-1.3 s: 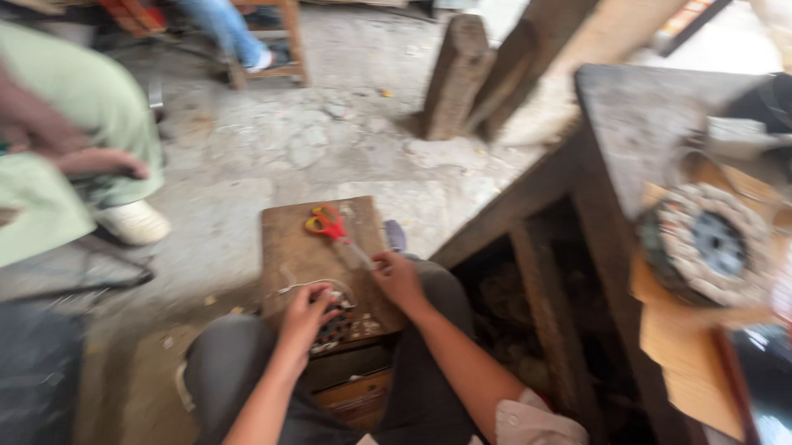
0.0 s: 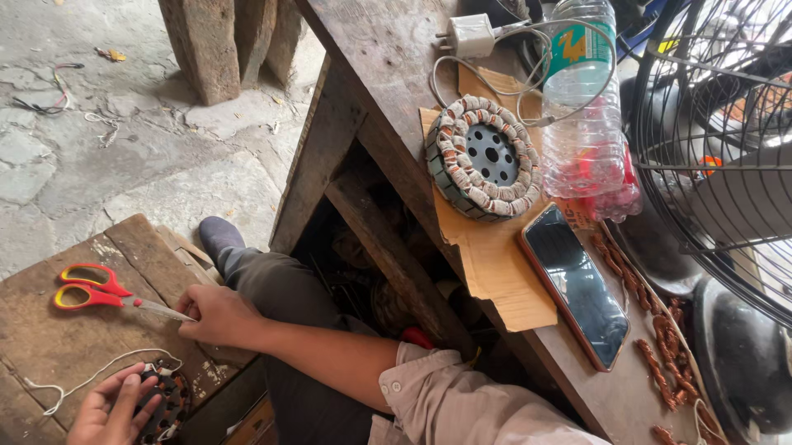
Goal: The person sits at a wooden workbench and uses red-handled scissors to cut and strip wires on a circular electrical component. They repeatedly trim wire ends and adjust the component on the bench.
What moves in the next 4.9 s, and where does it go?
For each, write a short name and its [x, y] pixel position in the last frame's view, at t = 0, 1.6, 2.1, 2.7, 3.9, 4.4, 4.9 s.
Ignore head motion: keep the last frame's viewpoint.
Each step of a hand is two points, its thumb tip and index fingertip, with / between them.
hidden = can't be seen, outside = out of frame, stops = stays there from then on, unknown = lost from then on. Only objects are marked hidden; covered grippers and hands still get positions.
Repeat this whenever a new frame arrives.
circular motor stator with white string: [156, 403] [130, 405] [130, 405] [130, 405] [141, 398] [141, 398] [138, 404]
right hand: [172, 329]/[175, 307] [166, 321]/[170, 308] [162, 322]/[168, 309] [153, 334]/[141, 324] [163, 363]/[153, 363] [167, 358]/[161, 354] [161, 381]/[154, 379]

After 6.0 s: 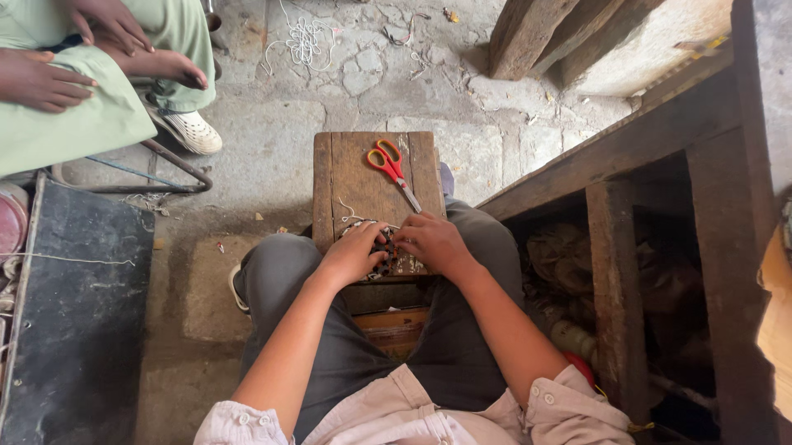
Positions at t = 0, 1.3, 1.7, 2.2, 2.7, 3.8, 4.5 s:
right hand: [401, 245]/[400, 239] [398, 246]/[395, 233] [400, 246]/[391, 232] [401, 242]/[386, 230] [403, 241]/[387, 227] [394, 251]/[389, 222] [400, 246]/[401, 239]

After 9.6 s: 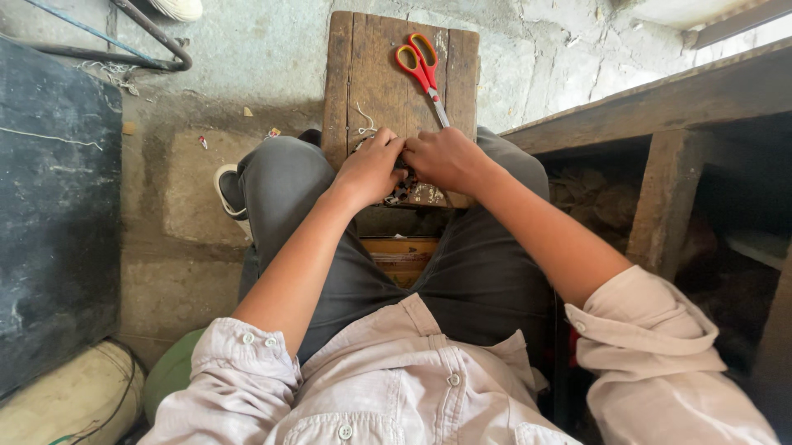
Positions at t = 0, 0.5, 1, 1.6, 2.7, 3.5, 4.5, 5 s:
red-handled scissors: [428, 84] [428, 84] [428, 84] [428, 84] [431, 109] [416, 129] [475, 142] [476, 138]
left hand: [402, 177]/[403, 141] [403, 176]/[402, 122] [403, 180]/[403, 129] [404, 180]/[403, 131] [407, 206]/[408, 139] [413, 198]/[411, 134] [408, 205]/[404, 133] [407, 206]/[404, 133]
right hand: [415, 168]/[418, 159] [428, 173]/[430, 162] [418, 171]/[409, 153] [425, 176]/[410, 159] [450, 158]/[462, 155] [443, 162]/[443, 158] [430, 164]/[431, 162] [433, 163]/[431, 156]

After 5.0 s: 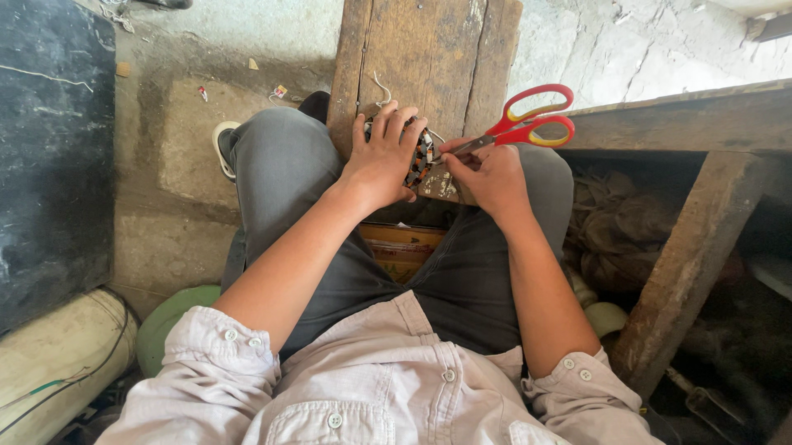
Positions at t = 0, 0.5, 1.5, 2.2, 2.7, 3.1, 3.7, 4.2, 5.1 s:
red-handled scissors: [499, 133] [488, 148] [490, 114] [474, 115] [477, 117] [485, 112] [480, 109] [499, 103] [465, 86]
left hand: [412, 199]/[418, 118] [413, 199]/[418, 118] [410, 200]/[422, 120] [409, 200]/[424, 117] [408, 201]/[421, 113] [409, 200]/[424, 112] [410, 199]/[424, 112] [409, 202]/[423, 117] [422, 172]/[424, 159]

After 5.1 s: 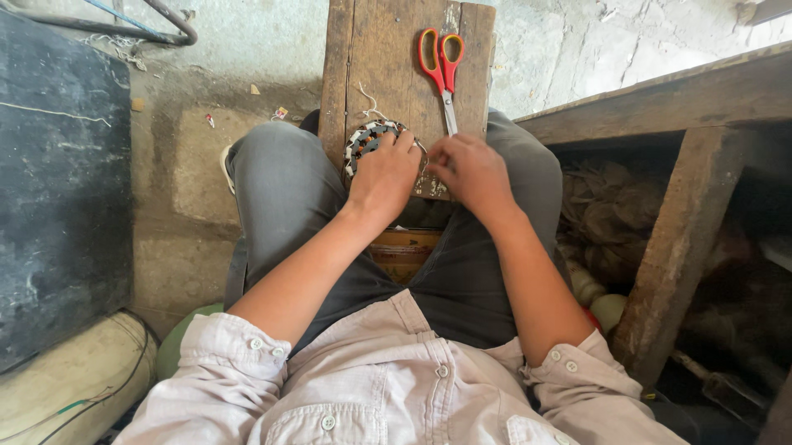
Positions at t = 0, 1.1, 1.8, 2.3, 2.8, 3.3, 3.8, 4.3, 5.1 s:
right hand: [436, 166]/[439, 153] [447, 186]/[441, 174] [447, 182]/[468, 193] [456, 150]/[474, 165] [443, 168]/[466, 179] [451, 155]/[467, 168] [441, 167]/[462, 176] [453, 153]/[466, 165] [437, 166]/[458, 172]

